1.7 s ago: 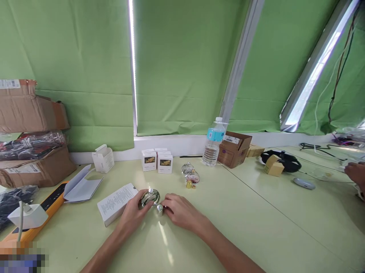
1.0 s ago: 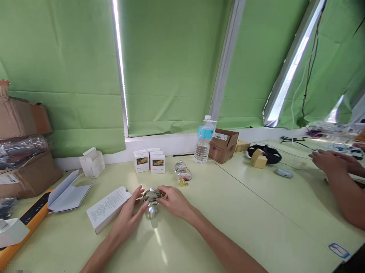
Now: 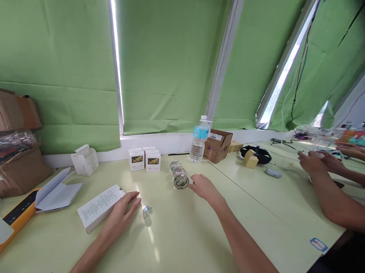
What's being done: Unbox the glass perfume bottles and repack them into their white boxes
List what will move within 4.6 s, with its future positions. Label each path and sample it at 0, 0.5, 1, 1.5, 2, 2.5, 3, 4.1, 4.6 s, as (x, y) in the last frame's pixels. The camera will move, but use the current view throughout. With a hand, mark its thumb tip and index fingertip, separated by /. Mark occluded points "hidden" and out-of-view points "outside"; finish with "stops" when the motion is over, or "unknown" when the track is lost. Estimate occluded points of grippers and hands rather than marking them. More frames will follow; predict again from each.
silver perfume cap: (147, 212) (146, 210) (181, 188) stops
small silver spray nozzle: (151, 210) (151, 210) (151, 210) (151, 210) (156, 203) (184, 187) stops
white perfume box: (102, 207) (102, 207) (102, 207) (102, 207) (102, 207) (102, 207) (102, 207) (136, 205) (130, 202)
white folded cardboard insert: hidden hidden hidden hidden hidden hidden hidden (153, 197) (157, 184)
left hand: (140, 200)/(141, 195) (139, 198)/(141, 195) (138, 199)/(140, 195) (139, 199)/(141, 195) (139, 199)/(141, 196) (139, 200)/(141, 197) (137, 202)/(141, 198) (140, 214)/(139, 190) (136, 211)/(132, 188)
right hand: (191, 184)/(192, 186) (146, 215)/(145, 213) (183, 189)/(181, 186) (171, 194)/(171, 195) (160, 203)/(157, 206) (191, 191)/(186, 193) (184, 183)/(187, 192) (153, 203)/(152, 207) (170, 180)/(170, 187)

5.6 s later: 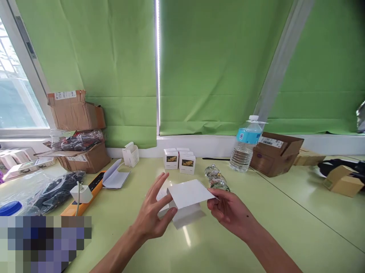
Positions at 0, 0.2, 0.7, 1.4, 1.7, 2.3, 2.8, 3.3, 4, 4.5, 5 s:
white perfume box: (165, 201) (165, 201) (165, 201) (165, 201) (165, 201) (165, 201) (167, 199) (156, 178) (143, 165) (135, 156) (141, 153)
white folded cardboard insert: (189, 199) (185, 196) (129, 170) (119, 176) (119, 174) (121, 171) (118, 176) stops
left hand: (172, 207)/(179, 194) (172, 198)/(179, 189) (129, 175)/(127, 172) (120, 178)/(111, 175) (120, 178)/(112, 172) (129, 174)/(126, 167) (166, 208)/(160, 194) (148, 180)/(153, 178) (147, 184)/(147, 175) (147, 164)/(141, 162) (150, 166)/(147, 164)
right hand: (207, 190)/(209, 199) (205, 191)/(204, 197) (200, 190)/(193, 195) (195, 196)/(189, 202) (193, 197)/(188, 204) (191, 201)/(186, 208) (187, 211)/(182, 211) (186, 215)/(182, 218) (187, 220)/(182, 223) (187, 222)/(182, 222) (188, 225)/(181, 224)

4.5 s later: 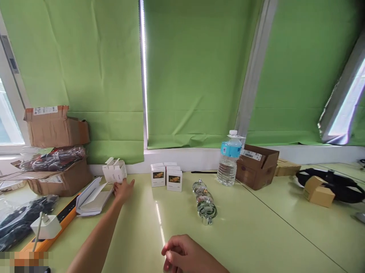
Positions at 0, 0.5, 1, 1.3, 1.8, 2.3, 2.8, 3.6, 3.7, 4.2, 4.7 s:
white perfume box: (174, 180) (174, 180) (174, 180) (174, 181) (171, 203) (166, 244) (160, 252) (158, 243) (158, 245) (157, 246) (155, 243)
left hand: (133, 181)/(127, 179) (135, 184)/(132, 182) (170, 182)/(168, 169) (172, 185)/(175, 175) (168, 207)/(170, 202) (170, 258)/(168, 218) outside/(167, 238) (159, 262)/(161, 228) stops
right hand: (169, 255)/(164, 255) (169, 260)/(163, 258) (169, 268)/(163, 266) (172, 269)/(166, 270) (178, 231)/(174, 230) (174, 222)/(166, 229) (170, 251)/(163, 253) (173, 234)/(169, 228) (171, 235)/(168, 233) (171, 242)/(174, 258) (167, 253)/(167, 251)

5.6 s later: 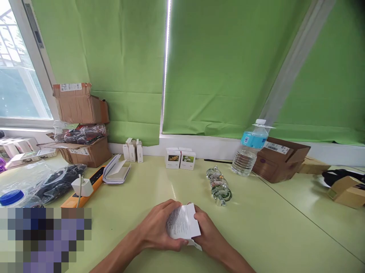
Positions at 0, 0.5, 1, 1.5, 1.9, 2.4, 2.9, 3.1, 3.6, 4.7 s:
white perfume box: (182, 223) (181, 225) (176, 218) (162, 203) (147, 206) stops
round glass perfume bottle with gold neck: hidden hidden hidden (187, 209) (184, 217) (178, 216) (180, 216) (181, 217) (180, 217) (197, 206)
gold perfume cap: hidden hidden (194, 215) (203, 205) (199, 213) (202, 206) (198, 220) (198, 222) (198, 222) (204, 234)
small gold spray nozzle: hidden hidden hidden hidden hidden (185, 204) (182, 205) (183, 207) (191, 197) hidden
left hand: (184, 247)/(185, 214) (185, 249)/(188, 213) (179, 238)/(181, 205) (169, 212)/(164, 190) (187, 232)/(187, 208) (178, 219)/(183, 209) (181, 220)/(183, 210) (185, 221)/(186, 213) (184, 221)/(185, 215) (200, 207)/(199, 202)
right hand: (186, 232)/(186, 233) (185, 234)/(184, 232) (189, 221)/(188, 219) (199, 207)/(199, 209) (195, 216)/(195, 216) (195, 204)/(196, 204) (197, 231)/(196, 216) (193, 206)/(192, 201) (191, 200)/(189, 204) (214, 254)/(215, 259)

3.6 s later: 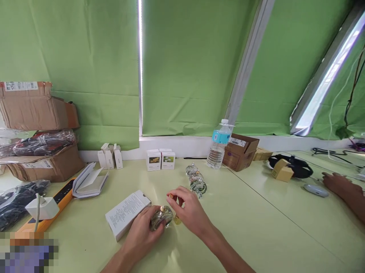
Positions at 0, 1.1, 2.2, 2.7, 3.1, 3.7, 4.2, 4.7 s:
round glass perfume bottle with gold neck: (161, 218) (180, 203) (205, 196) stops
gold perfume cap: (177, 219) (185, 229) hidden (203, 208) (201, 208) stops
small gold spray nozzle: (170, 196) hidden hidden hidden hidden (208, 208) stops
left hand: (164, 221)/(166, 215) (179, 204)/(178, 199) (202, 213)/(195, 205) (200, 214)/(203, 210) (198, 213)/(198, 212) (199, 211)/(197, 216) stops
right hand: (170, 198)/(168, 203) (192, 246)/(193, 250) (218, 216)/(211, 214) (219, 214)/(214, 215) (217, 214)/(214, 216) (216, 211)/(210, 212) (210, 208)/(209, 209) (213, 211)/(214, 210)

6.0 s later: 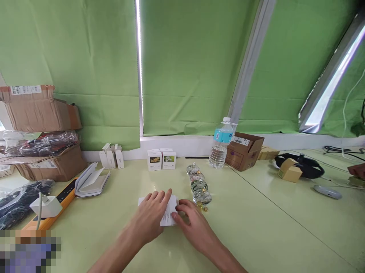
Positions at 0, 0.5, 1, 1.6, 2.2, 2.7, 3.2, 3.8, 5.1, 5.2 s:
white perfume box: (159, 210) (148, 208) (144, 217) stops
white folded cardboard insert: hidden (178, 194) (184, 192) (181, 193) (131, 169) (105, 165) (97, 168) (93, 174) (92, 182) (92, 182)
left hand: (158, 226)/(172, 193) (153, 228)/(159, 185) (172, 220)/(165, 176) (162, 192)/(169, 192) (127, 177)/(126, 172) (102, 173)/(99, 170) (98, 177)/(90, 175) (93, 185)/(89, 183) (139, 223)/(138, 207) (141, 228)/(141, 210)
right hand: (174, 213)/(173, 215) (196, 191)/(195, 198) (204, 184)/(203, 195) (202, 187)/(204, 187) (193, 190)/(186, 188) (189, 193)/(181, 193) (184, 197)/(176, 200) (180, 202)/(173, 207) (168, 217)/(164, 220) (166, 221)/(162, 225)

